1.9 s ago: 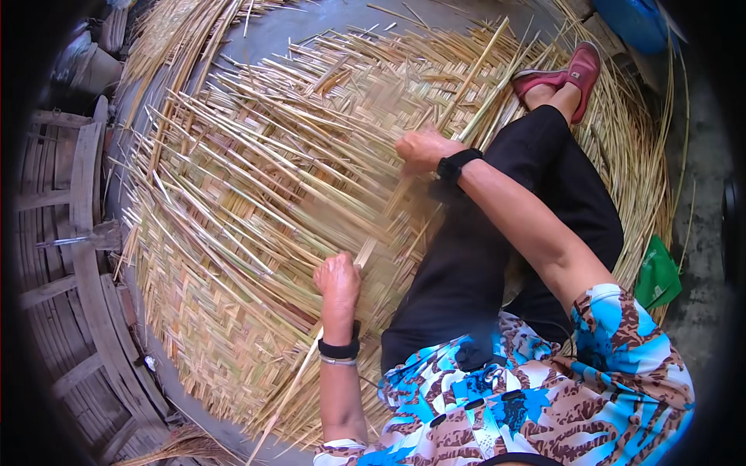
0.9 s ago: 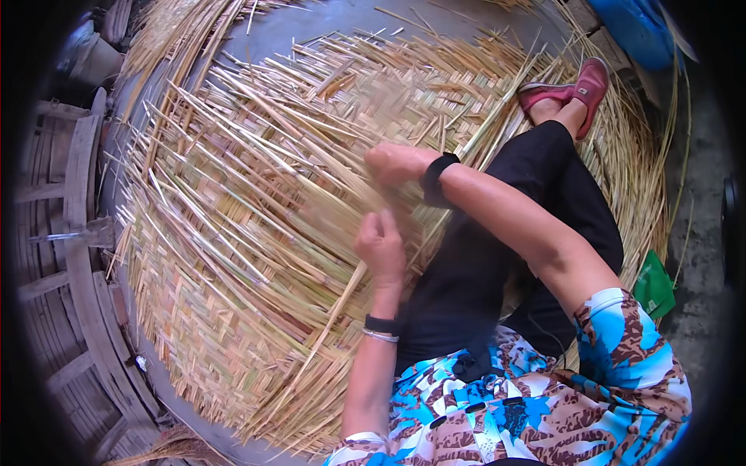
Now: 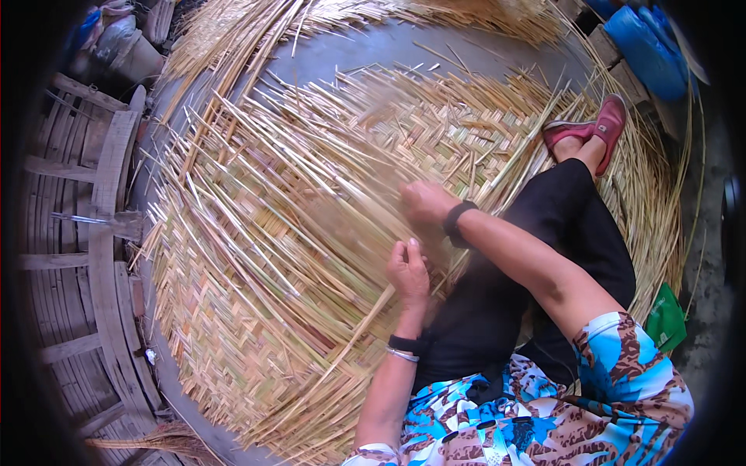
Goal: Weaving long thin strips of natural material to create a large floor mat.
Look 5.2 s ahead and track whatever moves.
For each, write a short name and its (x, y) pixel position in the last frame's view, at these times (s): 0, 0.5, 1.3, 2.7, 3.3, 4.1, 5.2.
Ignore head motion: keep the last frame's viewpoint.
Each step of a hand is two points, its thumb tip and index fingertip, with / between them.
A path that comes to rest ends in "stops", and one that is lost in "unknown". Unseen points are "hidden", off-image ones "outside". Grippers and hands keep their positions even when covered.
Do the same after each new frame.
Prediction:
flat pale reed strip: (407, 263) (411, 259) (421, 239) (394, 285) (393, 286) (374, 301) hidden
left hand: (412, 238)/(418, 254) (409, 229)/(412, 238) (365, 282)/(362, 278) (360, 317)/(353, 323) (363, 321)/(352, 328) (365, 311)/(359, 318) (352, 258)/(341, 261)
right hand: (408, 205)/(409, 204) (416, 212)/(413, 207) (453, 182)/(455, 182) (439, 209)/(439, 209) (453, 236)/(427, 240) (387, 280)/(378, 277) (377, 262)/(379, 256)

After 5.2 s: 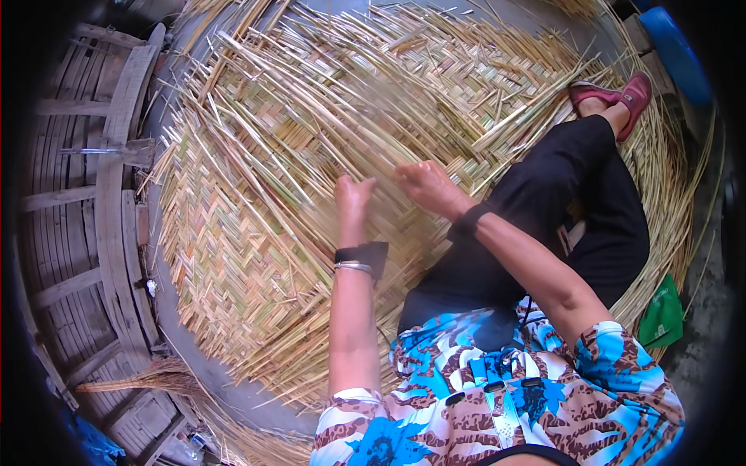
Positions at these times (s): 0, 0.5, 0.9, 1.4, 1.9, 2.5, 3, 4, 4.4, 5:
flat pale reed strip: hidden hidden (385, 223) (384, 228) hidden hidden hidden (379, 235) (365, 243) (341, 274)
long greenish reed strip: (315, 134) (315, 114) (274, 145) hidden hidden hidden hidden hidden hidden hidden
left hand: (370, 181)/(358, 184) (388, 201)/(384, 197) (373, 228)/(366, 234) (376, 239)/(369, 239) (353, 165)/(351, 170) (382, 202)/(384, 204) (393, 206)/(396, 201) (391, 200)/(387, 200) (335, 273)/(340, 273) (304, 304)/(312, 304)
right hand: (397, 178)/(400, 174) (387, 194)/(386, 190) (401, 201)/(397, 198) (413, 207)/(411, 205) (391, 202)/(387, 197) (375, 189)/(382, 188) (380, 180)/(386, 178) (390, 177)/(391, 175) (375, 219)/(374, 217) (364, 251)/(369, 245)

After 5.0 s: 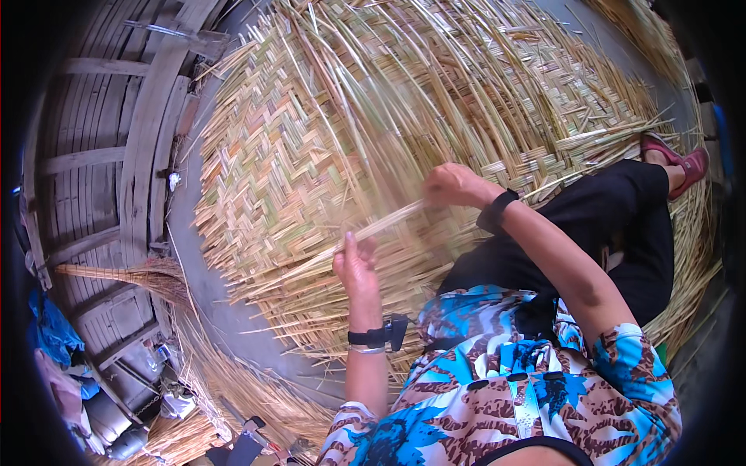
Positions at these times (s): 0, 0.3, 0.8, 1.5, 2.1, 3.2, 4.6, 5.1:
left hand: (349, 233)/(356, 237) (346, 218)/(351, 223) (394, 151)/(384, 153) (400, 159)/(386, 155) (408, 152)/(399, 151) (432, 184)/(427, 179) (370, 209)/(367, 205) (379, 160)/(373, 168)
right hand: (429, 200)/(434, 196) (434, 196)/(442, 193) (452, 170)/(455, 169) (449, 177)/(451, 174) (454, 174)/(457, 175) (434, 185)/(436, 182) (404, 205)/(409, 205) (416, 190)/(422, 192)

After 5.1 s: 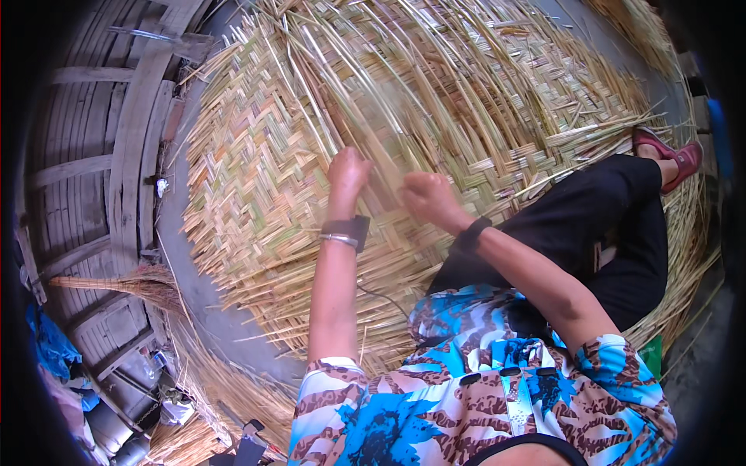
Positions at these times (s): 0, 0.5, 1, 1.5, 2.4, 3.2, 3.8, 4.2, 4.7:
left hand: (366, 160)/(360, 168) (373, 177)/(368, 177) (373, 180)/(370, 188) (372, 175)/(370, 183) (374, 180)/(369, 183) (369, 184)/(368, 182) (389, 200)/(387, 201) (374, 210)/(367, 200) (364, 223)/(355, 225)

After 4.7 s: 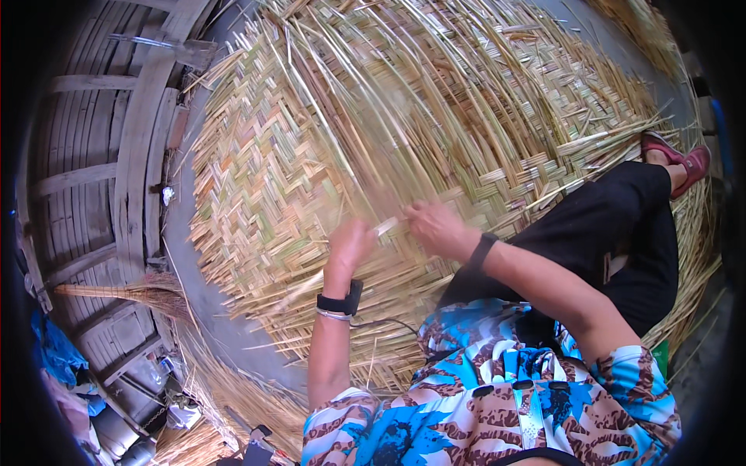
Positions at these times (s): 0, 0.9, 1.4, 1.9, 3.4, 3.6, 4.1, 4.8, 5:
long thin yellow reed: hidden hidden hidden hidden hidden hidden hidden (541, 147) (559, 135)
left hand: (374, 234)/(365, 236) (354, 198)/(352, 199) (351, 232)/(347, 227) (380, 192)/(373, 190) (408, 195)/(401, 196) (410, 203)/(404, 211) (393, 194)/(387, 201) (432, 202)/(424, 205) (434, 187)/(424, 188)
right hand: (420, 233)/(408, 220) (381, 222)/(384, 220) (421, 208)/(410, 202) (451, 181)/(440, 168) (429, 206)/(432, 199) (423, 208)/(429, 204) (640, 201)/(638, 175) (654, 277)/(651, 269) (648, 269)/(645, 263)

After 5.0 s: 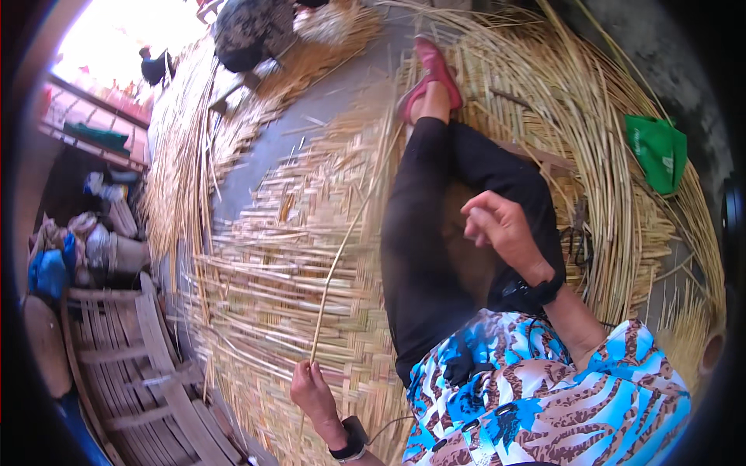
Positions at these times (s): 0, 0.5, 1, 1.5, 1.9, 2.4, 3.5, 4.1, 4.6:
long thin yellow reed: (344, 245) (347, 250) (297, 245) (269, 239) (234, 246) (206, 241) (268, 227) (348, 187) (446, 185)
left hand: (315, 366)/(314, 369) (311, 341)/(309, 347) (264, 303)/(262, 306) (249, 312)/(239, 305) (209, 347)/(198, 343) (212, 329)/(210, 332) (213, 375)/(217, 380) (299, 401)/(299, 392) (382, 332)/(383, 330)
right hand: (474, 212)/(466, 214) (550, 191)/(549, 194) (524, 187)/(514, 202) (537, 192)/(524, 190) (519, 212)/(515, 200) (504, 234)/(504, 219) (483, 143)/(466, 156) (320, 278)/(320, 291) (389, 306)/(391, 309)

